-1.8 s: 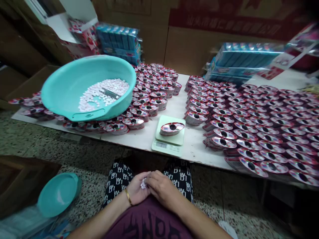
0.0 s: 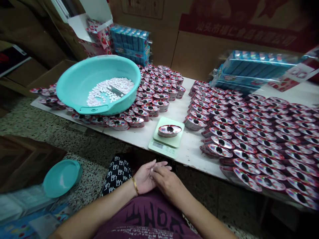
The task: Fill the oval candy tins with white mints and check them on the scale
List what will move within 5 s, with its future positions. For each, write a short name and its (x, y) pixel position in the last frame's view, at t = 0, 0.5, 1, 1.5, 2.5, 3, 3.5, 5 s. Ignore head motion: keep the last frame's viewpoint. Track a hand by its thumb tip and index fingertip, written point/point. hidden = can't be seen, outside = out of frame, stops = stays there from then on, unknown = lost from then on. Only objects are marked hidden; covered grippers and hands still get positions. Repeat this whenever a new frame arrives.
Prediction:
oval pink candy tin: (169, 131) (169, 131) (169, 131) (142, 131) (131, 130) stops
oval pink candy tin: (217, 151) (217, 151) (217, 151) (217, 151) (170, 132) stops
handful of white mints: (150, 172) (154, 173) (151, 172) (142, 168) (142, 163) (141, 174) (145, 174) (151, 175)
left hand: (156, 161)/(167, 164) (158, 164)/(162, 167) (155, 162)/(159, 166) (145, 158)/(148, 161) (143, 153)/(150, 153) (146, 160)/(155, 160) (152, 164)/(153, 167) (152, 160)/(164, 165)
right hand: (155, 181)/(150, 174) (169, 162)/(162, 158) (177, 129)/(171, 126) (146, 135)/(143, 126) (176, 137)/(174, 137) (146, 177)/(141, 171) (150, 177)/(148, 176) (155, 180)/(149, 175)

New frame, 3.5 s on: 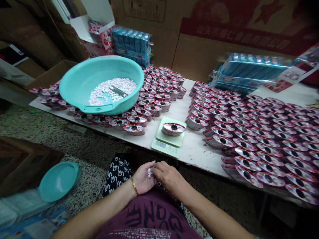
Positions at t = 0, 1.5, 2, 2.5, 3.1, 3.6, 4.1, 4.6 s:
handful of white mints: (150, 173) (155, 174) (158, 171) (155, 164) (154, 166) (151, 173) (149, 171) hidden
left hand: (156, 163)/(157, 166) (156, 159)/(168, 163) (160, 154)/(169, 157) (157, 149)/(168, 151) (157, 151)/(167, 153) (155, 158)/(165, 161) (151, 165)/(153, 165) (157, 154)/(159, 151)
right hand: (155, 176)/(152, 175) (159, 179)/(154, 174) (164, 171)/(158, 169) (178, 128)/(174, 127) (187, 130)/(180, 128) (192, 135)/(185, 130) (196, 140)/(193, 132) (178, 135)/(181, 120)

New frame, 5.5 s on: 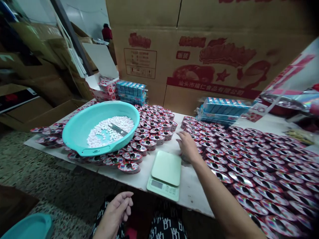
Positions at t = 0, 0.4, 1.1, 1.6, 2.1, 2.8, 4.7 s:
oval pink candy tin: hidden hidden (218, 184) (194, 175) (194, 176) (194, 176) (191, 174)
pale green digital scale: (165, 175) (165, 175) (175, 176) (191, 181) stops
left hand: (130, 198)/(132, 195) (141, 209)/(143, 205) (165, 171)/(165, 168) (168, 186)/(168, 181) (159, 234)/(157, 227) (193, 181)/(197, 182) (99, 107)/(101, 106)
right hand: (178, 140)/(176, 135) (193, 159)/(192, 157) (232, 197)/(230, 194) (206, 188)/(201, 179) (217, 203)/(212, 196) (214, 199)/(209, 195) (209, 201)/(207, 194)

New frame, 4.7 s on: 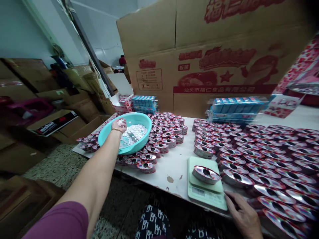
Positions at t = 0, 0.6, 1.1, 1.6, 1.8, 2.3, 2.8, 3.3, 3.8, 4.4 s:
handful of white mints: (122, 123) (156, 182) (173, 217) (179, 221) (182, 218) (179, 214) (180, 213) (186, 217) (186, 221) (185, 223)
left hand: (122, 119)/(123, 118) (157, 168)/(157, 168) (179, 203)/(182, 202) (184, 208)/(184, 209) (186, 206)/(188, 207) (181, 202)/(184, 204) (182, 202)/(185, 203) (190, 210)/(192, 211) (189, 212)/(192, 214) (188, 214)/(191, 216)
right hand: (227, 202)/(226, 196) (229, 188)/(222, 181) (179, 225)/(174, 208) (186, 225)/(180, 217) (188, 219)/(181, 211) (209, 171)/(205, 167) (217, 173)/(211, 168) (249, 230)/(255, 231) (236, 196)/(234, 190) (239, 204)/(236, 201)

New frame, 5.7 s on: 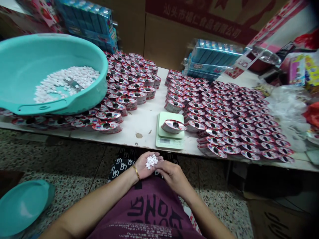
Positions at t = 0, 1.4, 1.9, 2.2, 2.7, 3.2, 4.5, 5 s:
oval pink candy tin: hidden (173, 106) (171, 124) (174, 123) (174, 123) (171, 123) (172, 119) (171, 118)
handful of white mints: (152, 161) (134, 163) (138, 159) (146, 161) (148, 162) (147, 159) (166, 131) (166, 130)
left hand: (155, 154)/(158, 154) (138, 155)/(139, 155) (141, 149)/(144, 147) (150, 151)/(155, 149) (152, 153)/(156, 152) (151, 150)/(152, 152) (169, 124)/(168, 127) (167, 122)/(167, 124)
right hand: (159, 171)/(153, 169) (172, 106)/(172, 104) (178, 126)/(175, 125) (152, 168)/(146, 160) (155, 165)/(151, 163) (170, 130)/(170, 118) (180, 112)/(177, 110) (184, 113)/(183, 110)

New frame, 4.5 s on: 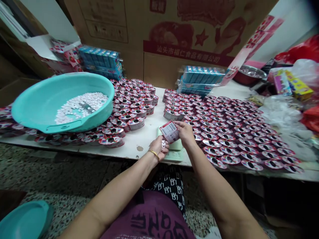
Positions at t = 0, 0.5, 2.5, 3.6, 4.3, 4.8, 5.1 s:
oval pink candy tin: (169, 132) (169, 131) (128, 134) stops
oval pink candy tin: (196, 138) (196, 138) (196, 138) (196, 138) (169, 138) stops
handful of white mints: (164, 143) (164, 143) (142, 179) (126, 173) (147, 167) (148, 183) (149, 182)
left hand: (166, 137)/(165, 139) (164, 135)/(164, 137) (144, 169)/(144, 171) (130, 164)/(130, 166) (148, 160)/(152, 157) (153, 171)/(153, 173) (154, 172)/(153, 173)
right hand: (175, 126)/(173, 123) (179, 126)/(179, 124) (148, 182)/(140, 175) (141, 136)/(140, 127) (176, 140)/(174, 139) (154, 184)/(149, 176) (156, 183)/(153, 179)

